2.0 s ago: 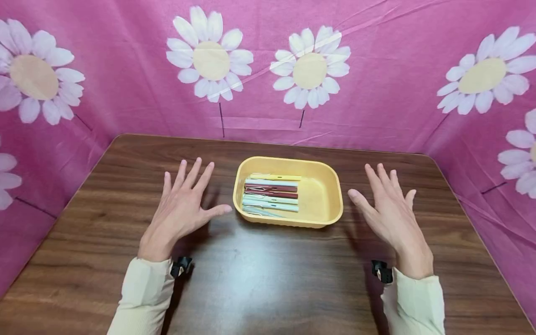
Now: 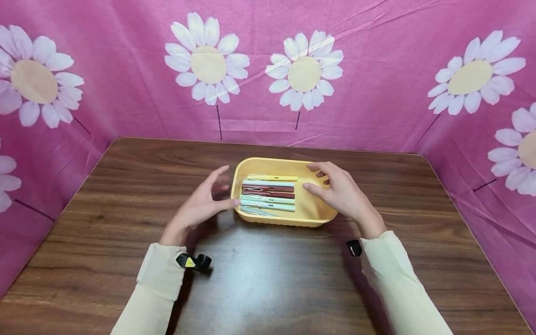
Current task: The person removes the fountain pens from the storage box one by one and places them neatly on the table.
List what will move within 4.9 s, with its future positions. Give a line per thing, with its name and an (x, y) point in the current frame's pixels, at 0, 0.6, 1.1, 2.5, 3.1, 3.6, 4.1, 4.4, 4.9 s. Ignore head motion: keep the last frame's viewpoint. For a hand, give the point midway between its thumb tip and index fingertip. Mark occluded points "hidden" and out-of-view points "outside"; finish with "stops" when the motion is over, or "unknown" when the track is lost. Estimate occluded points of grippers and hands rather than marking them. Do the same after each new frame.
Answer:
light blue fountain pen: (267, 205) (267, 205) (267, 205) (267, 206) (278, 198) (288, 192) (303, 184) (316, 180) (332, 178)
right hand: (312, 176) (286, 195) (276, 209) (274, 211) (285, 204) (297, 198) (312, 189) (326, 184) (342, 182)

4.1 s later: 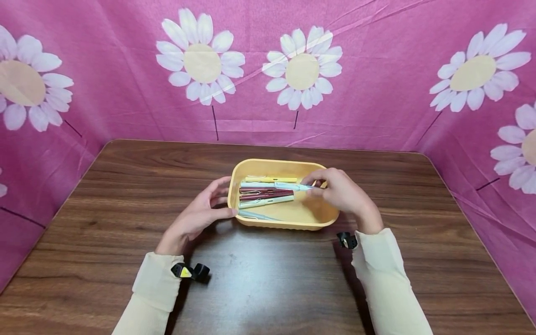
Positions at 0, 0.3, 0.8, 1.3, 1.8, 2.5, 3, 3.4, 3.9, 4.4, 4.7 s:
light blue fountain pen: (301, 188) (315, 184) (332, 181) (346, 182) (359, 183) (363, 190) (360, 190) (362, 195) stops
right hand: (311, 191) (326, 185) (342, 184) (357, 184) (373, 185) (374, 192) (373, 193) (370, 189) (346, 177) (325, 181) (312, 175)

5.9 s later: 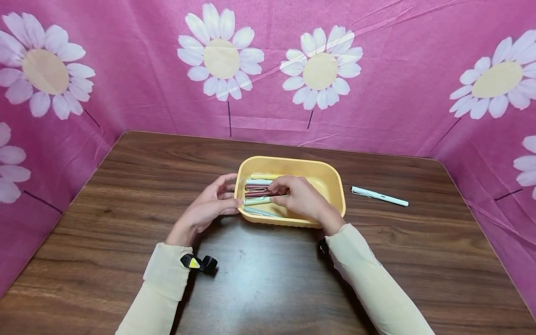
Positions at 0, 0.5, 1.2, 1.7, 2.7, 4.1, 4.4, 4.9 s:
pale green fountain pen: (261, 200) (264, 205) (268, 203) (281, 196) (324, 187) (369, 192) (371, 196) (373, 198)
right hand: (275, 198) (272, 207) (274, 207) (289, 200) (333, 189) (377, 196) (381, 199) (383, 201)

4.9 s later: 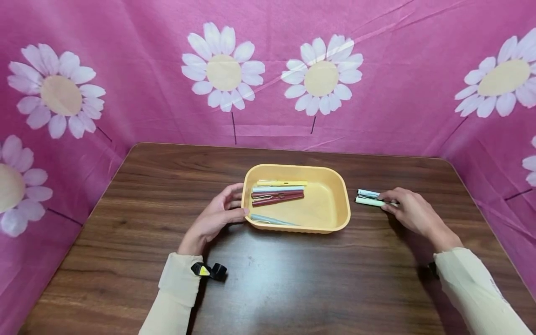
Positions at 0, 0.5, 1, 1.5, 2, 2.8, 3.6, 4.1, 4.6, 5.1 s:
right hand: (389, 204) (391, 204) (392, 198) (381, 192) (371, 191) (345, 191) (311, 203) (293, 208) (282, 213) (276, 218)

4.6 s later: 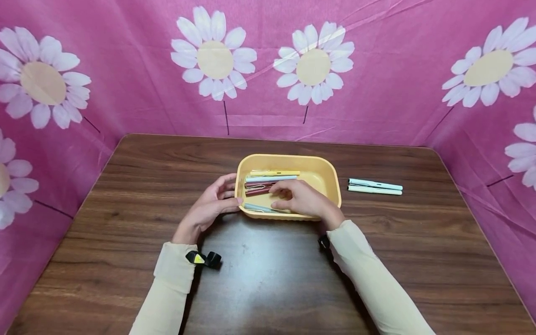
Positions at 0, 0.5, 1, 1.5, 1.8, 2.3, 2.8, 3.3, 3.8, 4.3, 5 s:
gray-blue fountain pen: (266, 209) (266, 209) (267, 211) (268, 205) (269, 202) (275, 196) (282, 190) (291, 188) (305, 187) (309, 185) (317, 180)
right hand: (275, 202) (269, 208) (271, 213) (271, 209) (272, 205) (277, 199) (285, 194) (295, 192) (308, 190) (311, 187) (320, 181)

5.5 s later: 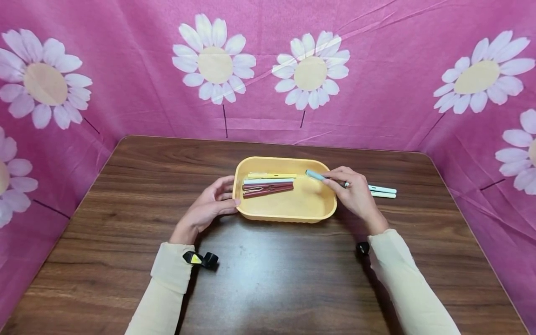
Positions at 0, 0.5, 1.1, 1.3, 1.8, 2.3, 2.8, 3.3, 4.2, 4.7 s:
gray-blue fountain pen: (327, 180) (336, 181) (343, 184) (345, 184) (354, 186) (357, 193) (359, 197) stops
right hand: (329, 179) (338, 182) (345, 183) (347, 184) (356, 186) (360, 193) (364, 197) stops

